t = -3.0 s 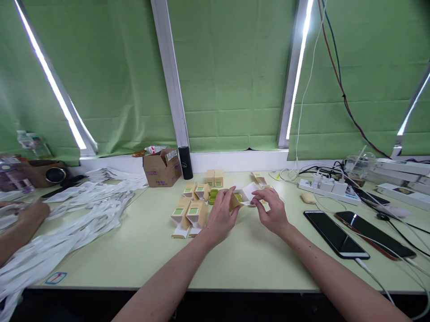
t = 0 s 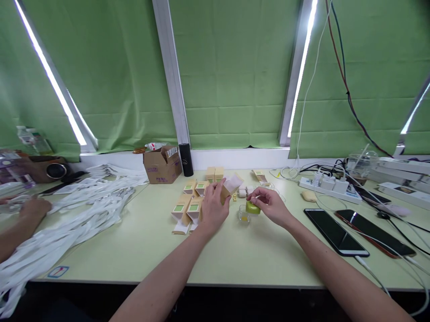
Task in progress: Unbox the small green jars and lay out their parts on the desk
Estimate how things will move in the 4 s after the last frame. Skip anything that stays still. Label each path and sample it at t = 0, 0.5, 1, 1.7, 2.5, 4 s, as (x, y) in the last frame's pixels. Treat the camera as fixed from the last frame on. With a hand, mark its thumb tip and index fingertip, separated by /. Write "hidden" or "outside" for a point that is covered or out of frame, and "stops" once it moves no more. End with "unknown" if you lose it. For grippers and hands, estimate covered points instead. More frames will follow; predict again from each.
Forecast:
small tan carton with green label: (227, 188) (225, 186) (229, 187) (230, 187) (237, 184) (238, 185)
green jar lid: (253, 207) (246, 206) (244, 210) (242, 216) stops
clear plastic jar: (244, 215) (244, 215) (243, 218) (241, 224) stops
left hand: (227, 196)/(225, 179) (224, 186)/(219, 179) (223, 188)/(222, 184) (223, 189)/(224, 184) (233, 196)/(229, 183) (234, 202)/(229, 183)
right hand: (251, 200)/(252, 203) (247, 199)/(247, 202) (246, 205)/(245, 207) (244, 195)/(242, 194) (242, 188)/(241, 190) (243, 189)/(240, 189)

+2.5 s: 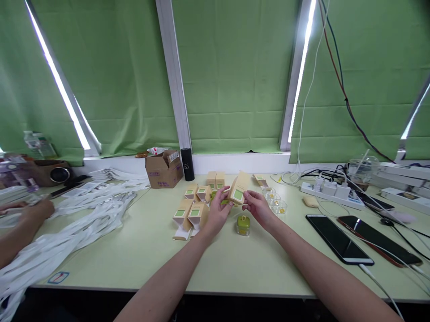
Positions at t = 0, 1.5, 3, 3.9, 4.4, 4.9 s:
small tan carton with green label: (239, 189) (239, 190) (241, 192) (240, 190) (237, 190) (235, 206)

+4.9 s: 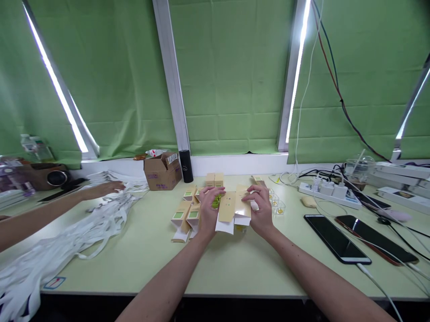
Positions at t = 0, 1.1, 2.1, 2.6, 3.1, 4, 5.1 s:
small tan carton with green label: (234, 207) (221, 187) (246, 181) stops
green jar lid: (240, 221) (240, 221) (240, 221) (240, 221) (240, 221) (236, 201) (237, 203)
clear plastic jar: (241, 230) (241, 230) (241, 230) (241, 230) (241, 230) (239, 206) (240, 209)
left hand: (228, 201)/(226, 194) (220, 190)/(221, 199) (221, 191)/(225, 192) (227, 195)/(228, 196) (230, 224)/(241, 207) (238, 204)/(234, 195) (234, 202)/(234, 201)
right hand: (246, 199)/(244, 202) (239, 203)/(231, 206) (252, 187)/(249, 189) (251, 183)/(254, 189) (249, 194)/(248, 196) (246, 200)/(239, 205) (243, 205)/(241, 198)

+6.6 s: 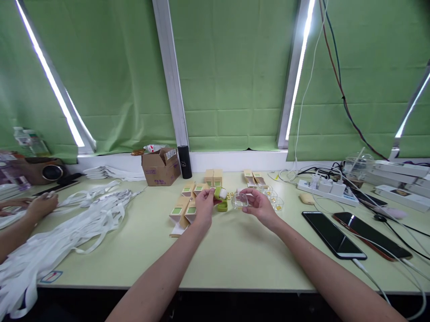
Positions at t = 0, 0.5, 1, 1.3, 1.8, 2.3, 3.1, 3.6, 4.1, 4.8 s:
green jar lid: (218, 194) (218, 193) (218, 193) (218, 193) (221, 195) (225, 202) (238, 198) (236, 201) (232, 199) (231, 200)
clear plastic jar: (240, 201) (267, 200) (267, 207) stops
white jar insert: (223, 193) (224, 194) (224, 194) (224, 194) (226, 195) (231, 203) (235, 198) (237, 195) (237, 198) (238, 200)
left hand: (215, 186)/(215, 193) (216, 186)/(215, 193) (216, 186)/(216, 193) (217, 186)/(216, 193) (220, 188)/(218, 197) (228, 193)/(223, 201) (230, 193)/(228, 200) (235, 200)/(232, 195) (236, 204)/(234, 194) (235, 202)/(236, 195)
right hand: (242, 208)/(243, 194) (268, 199)/(266, 201) (272, 207)/(269, 208) (273, 206)/(269, 208) (255, 198)/(250, 189) (235, 208)/(223, 196) (245, 191)/(239, 200) (236, 199)/(235, 197) (235, 204)/(236, 194) (239, 205)/(233, 195)

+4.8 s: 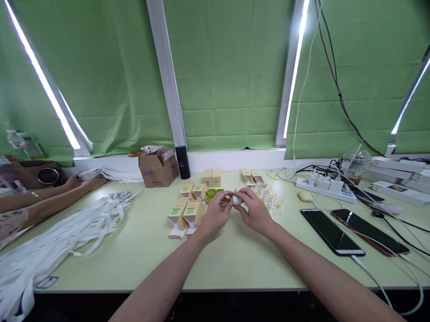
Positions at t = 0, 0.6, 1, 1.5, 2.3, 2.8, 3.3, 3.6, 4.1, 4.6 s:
green jar lid: (229, 199) (228, 199) (229, 198) (232, 199) (223, 192) stops
white jar insert: (236, 199) (236, 200) (235, 200) (238, 197) (246, 187) (248, 188) (241, 198) stops
left hand: (234, 202)/(235, 195) (232, 202)/(235, 196) (230, 203)/(235, 197) (236, 207)/(236, 195) (225, 195)/(221, 187) stops
right hand: (238, 205)/(232, 194) (235, 205)/(232, 196) (236, 203)/(231, 197) (239, 201)/(236, 195) (251, 185)/(246, 186) (245, 194)/(246, 180) (246, 202)/(238, 197) (245, 203)/(238, 200) (246, 204)/(238, 198) (247, 204)/(240, 197)

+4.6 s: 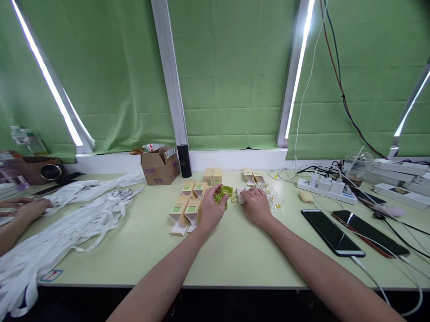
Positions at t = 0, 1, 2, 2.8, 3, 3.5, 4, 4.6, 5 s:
green jar lid: (225, 191) (225, 191) (229, 190) (238, 194) (237, 194) (238, 196) stops
left hand: (226, 194)/(223, 186) (226, 195)/(223, 186) (233, 196)/(227, 187) (234, 195)/(233, 192) (232, 196)/(231, 189) (234, 198)/(234, 195) (232, 198)/(232, 198) (233, 200)/(232, 201) (232, 198)/(231, 191)
right hand: (248, 203)/(241, 196) (255, 202)/(249, 201) (238, 205)/(236, 189) (238, 202)/(239, 188) (238, 201)/(239, 189) (237, 202)/(237, 191) (236, 204)/(236, 192) stops

